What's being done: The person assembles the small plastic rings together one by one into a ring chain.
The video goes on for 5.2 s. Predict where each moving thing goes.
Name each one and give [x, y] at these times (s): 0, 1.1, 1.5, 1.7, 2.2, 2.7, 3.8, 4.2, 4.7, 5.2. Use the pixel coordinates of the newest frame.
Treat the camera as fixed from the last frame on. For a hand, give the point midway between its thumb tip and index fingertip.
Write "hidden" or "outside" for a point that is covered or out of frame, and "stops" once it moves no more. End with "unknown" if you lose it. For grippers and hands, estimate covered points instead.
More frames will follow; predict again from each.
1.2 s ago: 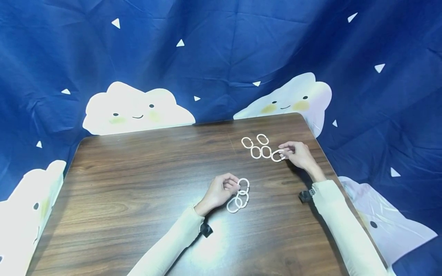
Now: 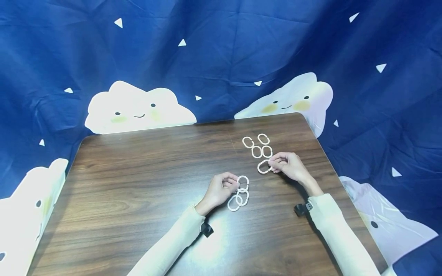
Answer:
white plastic ring chain: [239, 195] [239, 193] [240, 193] [240, 193] [241, 193] [241, 194] [241, 194] [243, 194] [246, 192] [247, 190]
white plastic ring: [264, 166] [253, 174] [250, 176] [250, 177] [247, 177] [248, 178] [250, 173] [251, 173] [252, 174] [255, 173]
left hand: [244, 183] [243, 181] [244, 181] [244, 181] [245, 182] [246, 183] [246, 182] [248, 182] [247, 181] [251, 176]
right hand: [274, 162] [262, 169] [259, 171] [258, 172] [256, 173] [256, 174] [259, 169] stops

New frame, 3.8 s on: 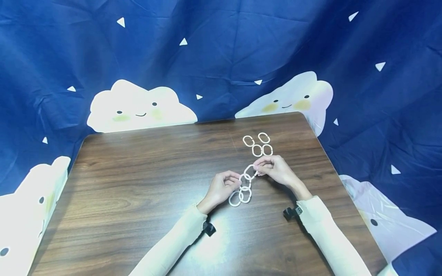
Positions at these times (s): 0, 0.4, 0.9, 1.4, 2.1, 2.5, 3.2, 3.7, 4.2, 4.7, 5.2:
left hand: [246, 181] [248, 180] [247, 179] [251, 174] [254, 174] [253, 175] [251, 176] stops
right hand: [259, 167] [259, 166] [259, 166] [260, 165] [259, 169] [260, 168] [269, 154] [272, 150] [272, 149] [271, 148] [271, 153]

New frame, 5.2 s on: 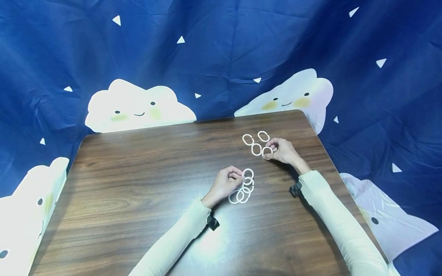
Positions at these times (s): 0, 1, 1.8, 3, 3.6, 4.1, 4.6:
white plastic ring: [267, 153] [264, 163] [259, 160] [256, 163] [254, 167] [252, 170] [252, 171]
right hand: [270, 152] [272, 157] [269, 157] [266, 161] [262, 165] [261, 167] [261, 169]

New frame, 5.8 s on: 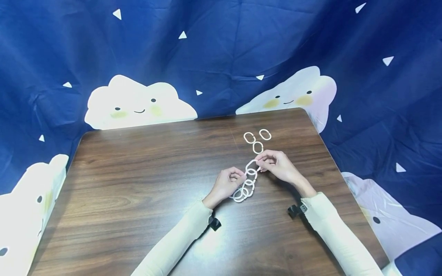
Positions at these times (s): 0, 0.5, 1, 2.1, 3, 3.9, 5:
white plastic ring: [253, 166] [253, 167] [252, 169] [249, 172] [246, 171] stops
white plastic ring: [258, 147] [258, 147] [258, 147] [258, 147] [257, 148] [258, 148] [263, 156]
right hand: [261, 161] [261, 161] [260, 163] [258, 160] [262, 146] [262, 147] [269, 151]

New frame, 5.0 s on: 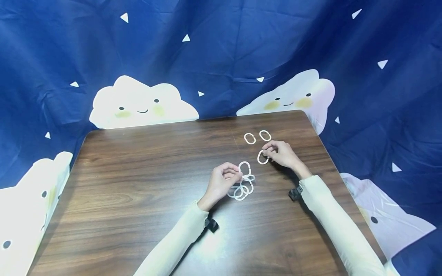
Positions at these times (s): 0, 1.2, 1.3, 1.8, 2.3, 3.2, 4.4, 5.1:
white plastic ring: [263, 156] [259, 158] [258, 158] [254, 158] [252, 160] [246, 162] [245, 164] [247, 158]
right hand: [268, 151] [268, 153] [267, 153] [263, 154] [260, 156] [255, 159] [253, 160] [257, 152]

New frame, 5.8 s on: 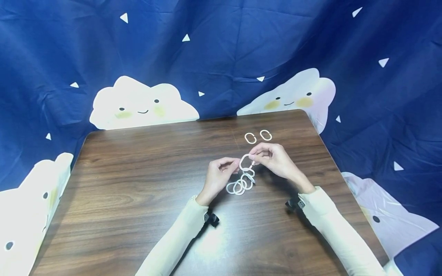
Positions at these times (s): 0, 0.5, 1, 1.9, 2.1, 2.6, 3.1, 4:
right hand: [255, 156] [251, 159] [252, 156] [267, 145] [269, 143] [273, 136] stops

